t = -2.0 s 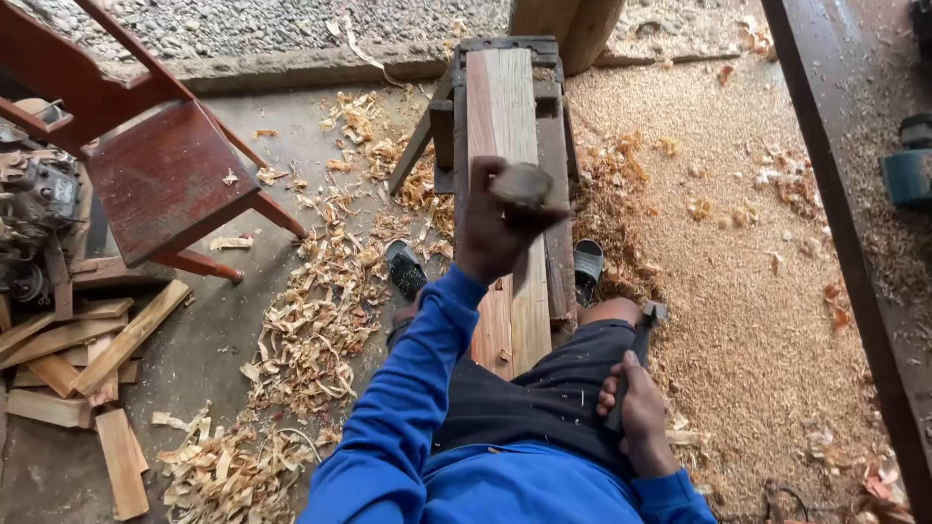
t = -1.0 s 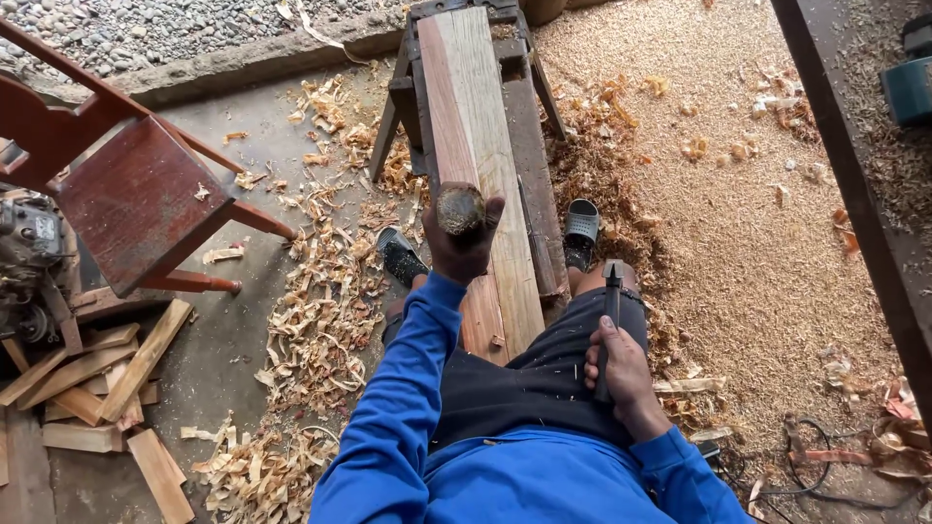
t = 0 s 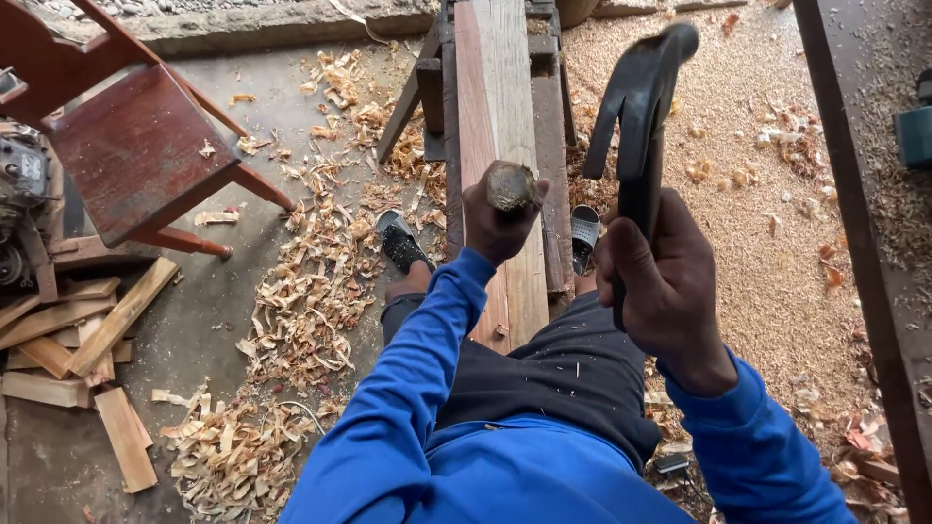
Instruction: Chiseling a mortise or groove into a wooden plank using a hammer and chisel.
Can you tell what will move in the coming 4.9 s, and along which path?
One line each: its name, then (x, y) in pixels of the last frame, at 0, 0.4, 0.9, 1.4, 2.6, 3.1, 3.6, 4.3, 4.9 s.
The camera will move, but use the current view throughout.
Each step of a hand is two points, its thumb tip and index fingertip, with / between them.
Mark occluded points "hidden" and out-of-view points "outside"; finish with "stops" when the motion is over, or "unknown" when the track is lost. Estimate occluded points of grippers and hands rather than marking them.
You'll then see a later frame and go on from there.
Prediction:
claw hammer with black handle: (641, 153) (579, 174) (569, 164) (594, 219) (600, 310) (593, 287) (592, 263) (594, 188) (726, 165)
wide chisel with thick wooden handle: (508, 201) (508, 201) (510, 204) (478, 193) (473, 193) (470, 198) (468, 200) (475, 190) (489, 187)
left hand: (548, 187)/(526, 181) (542, 189)/(528, 180) (540, 198)/(526, 173) (507, 177)/(491, 161) (506, 177)/(490, 181) (503, 182)/(487, 185) (500, 182)/(485, 187) (506, 176)/(491, 174) (514, 184)/(499, 162)
right hand: (621, 222)/(609, 223) (586, 235)/(613, 235) (584, 230)/(606, 230) (580, 268)/(603, 277) (588, 336)/(586, 350) (581, 324)/(575, 330) (580, 297)/(577, 305) (557, 260)/(570, 248) (597, 216)/(596, 237)

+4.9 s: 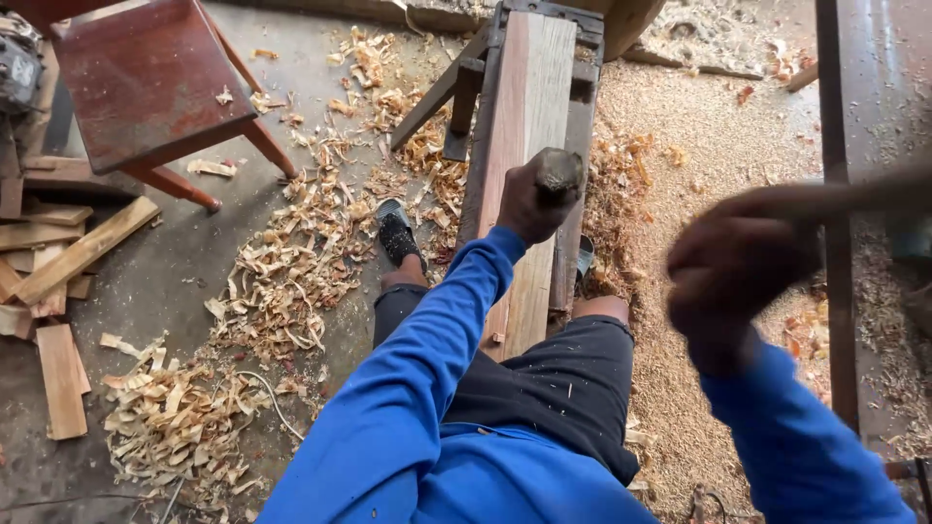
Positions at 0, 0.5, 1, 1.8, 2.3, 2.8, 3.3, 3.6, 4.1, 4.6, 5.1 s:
claw hammer with black handle: (852, 201) (779, 189) (627, 319) hidden hidden (626, 371) (677, 379) (693, 396) (639, 382) (629, 329) (713, 122)
wide chisel with thick wooden handle: (552, 185) (557, 178) (477, 183) (607, 179) (583, 194) stops
narrow chisel with dark handle: (562, 277) (562, 277) (562, 277) (562, 277) (562, 277) (592, 296) (600, 209) (509, 203) (508, 190) (528, 165) (527, 155)
left hand: (581, 187)/(572, 163) (580, 182)/(576, 155) (492, 152)/(488, 151) (624, 226)/(633, 232) (609, 266)/(623, 236) (581, 306)/(579, 299) (611, 224)/(609, 193) (522, 160)/(517, 166) (533, 166)/(520, 158) (534, 160)/(546, 168) (565, 176)/(559, 180)
right hand: (702, 227)/(693, 247) (637, 229)/(653, 232) (615, 350)/(607, 369) unknown

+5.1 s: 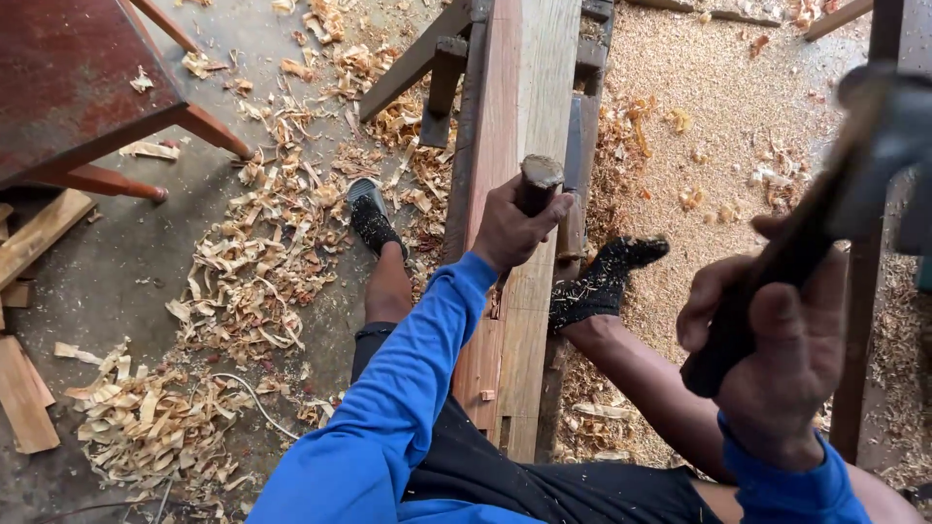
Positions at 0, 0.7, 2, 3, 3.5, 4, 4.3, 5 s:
claw hammer with black handle: (801, 247) (661, 124) (572, 173) (673, 389) (661, 388) (652, 385) (747, 277) (580, 112)
narrow chisel with dark handle: (524, 215) (526, 212) (522, 224) (495, 245) (561, 336) (540, 267) (526, 246) (520, 224)
left hand: (568, 202)/(559, 200) (575, 189)/(565, 189) (550, 198)/(543, 207) (518, 197)/(455, 166) (562, 288)/(544, 290) (557, 214)/(542, 222) (562, 210)/(550, 211) (558, 191)/(548, 195)
right hand: (771, 289)/(752, 244) (639, 174)/(671, 165) (586, 204)/(598, 189) (646, 410)/(653, 392) (632, 408)/(640, 390) (624, 404)/(633, 388) (729, 295)/(727, 275) (570, 137)/(589, 137)

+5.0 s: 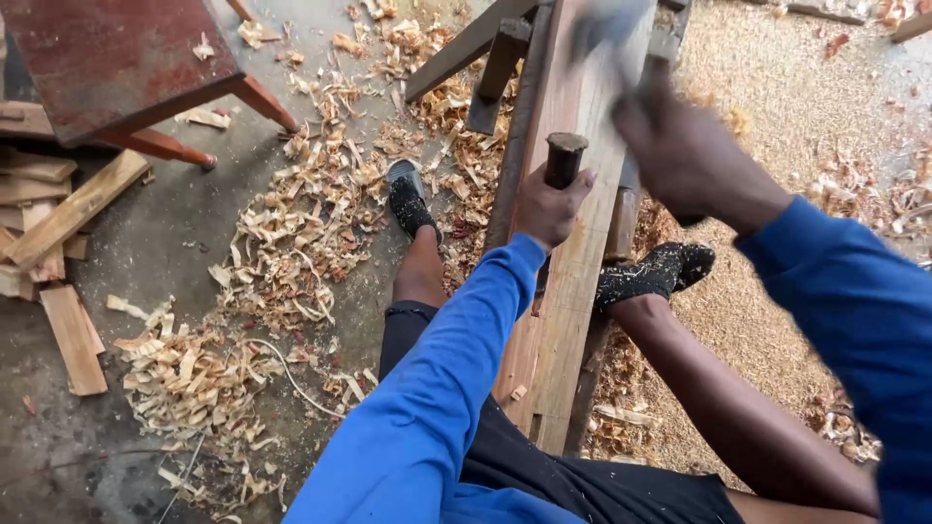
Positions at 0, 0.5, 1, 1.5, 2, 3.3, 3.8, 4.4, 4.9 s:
claw hammer with black handle: (629, 90) (623, 146) (661, 184) (701, 394) (669, 390) (799, 418) outside (700, 444) (680, 423)
narrow chisel with dark handle: (555, 201) (557, 202) (581, 240) (499, 292) (554, 276) (575, 323) (579, 311) (631, 314) (556, 302)
left hand: (595, 173)/(583, 177) (593, 177)/(583, 189) (636, 233)/(625, 229) (532, 295)/(539, 285) (605, 272)/(583, 266) (615, 330)/(600, 316) (620, 324)/(599, 311) (708, 352)/(676, 326) (605, 307)/(574, 309)
right hand: (617, 114)/(635, 117) (609, 158)/(626, 163) (648, 207)/(659, 221) (694, 386)/(682, 397) (659, 389)/(650, 380) (717, 464)/(735, 467) (738, 458)/(731, 430) (692, 447)/(666, 448) (669, 436)/(649, 439)

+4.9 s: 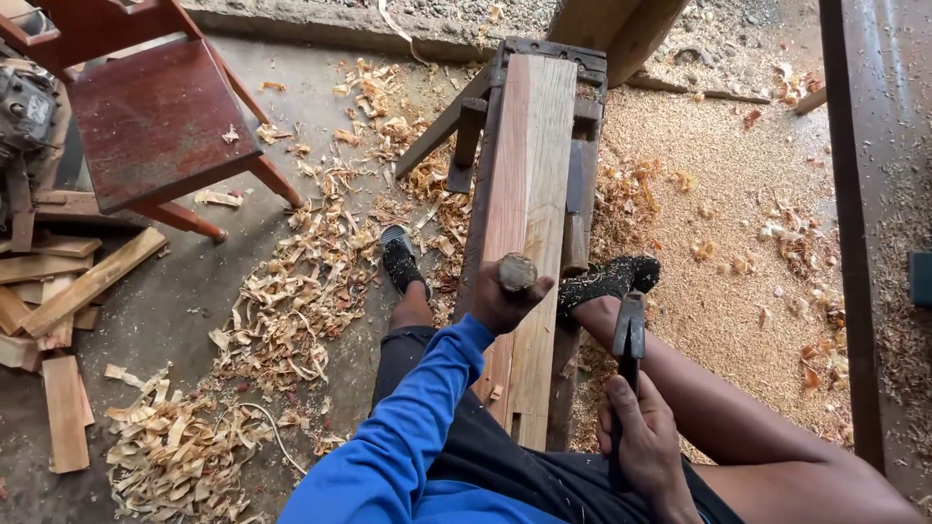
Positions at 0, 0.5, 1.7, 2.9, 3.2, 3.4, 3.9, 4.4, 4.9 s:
claw hammer with black handle: (626, 371) (610, 334) (840, 288) (648, 340) (659, 307) (679, 271) (586, 203) (586, 208) (597, 207)
narrow chisel with dark handle: (514, 284) (482, 284) (518, 289) (540, 234) (544, 235) (546, 236) (540, 235) stops
left hand: (551, 281)/(530, 291) (514, 274)/(501, 278) (551, 285)/(535, 287) (577, 225)/(568, 222) (578, 227)/(571, 222) (578, 225)/(571, 219) (573, 221)/(562, 222) (568, 221)/(558, 224) (564, 223)/(554, 231)
right hand: (618, 380)/(606, 394) (600, 347)/(583, 320) (580, 325)/(595, 309) (640, 349)/(622, 350) (650, 324)/(635, 335) (673, 298)/(654, 292) (583, 230)/(607, 219) (590, 239)/(594, 221) (598, 197)/(606, 194)

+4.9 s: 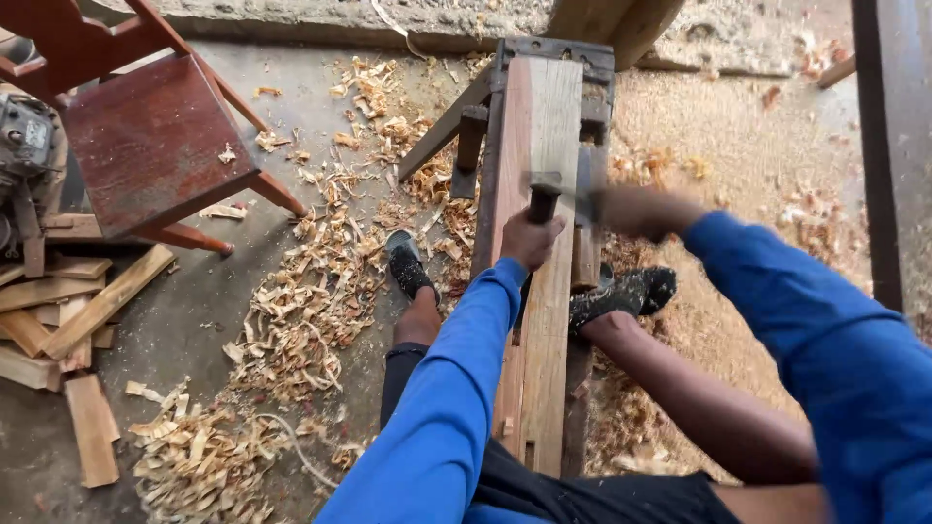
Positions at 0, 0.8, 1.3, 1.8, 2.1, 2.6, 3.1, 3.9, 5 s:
claw hammer with black handle: (597, 207) (644, 81) (627, 227) (662, 229) (682, 205) (766, 214) (777, 99) (592, 155) (676, 328)
narrow chisel with dark handle: (534, 236) (530, 259) (556, 424) (503, 265) (517, 262) (533, 273) (528, 248) (511, 260) (511, 277)
left hand: (562, 223)/(552, 231) (555, 233)/(546, 239) (561, 448)/(581, 420) (535, 248)/(525, 256) (546, 252)/(542, 249) (565, 271)/(557, 267) (557, 241)/(546, 244) (533, 237)/(528, 248) (548, 268)/(539, 269)
right hand: (597, 196)/(607, 191) (616, 108)/(637, 98) (616, 265)/(630, 249) (628, 267)/(639, 251) (642, 245)/(649, 211) (590, 299)/(611, 285) (596, 259)/(590, 238) (587, 177)/(609, 195) (649, 353)/(661, 360)

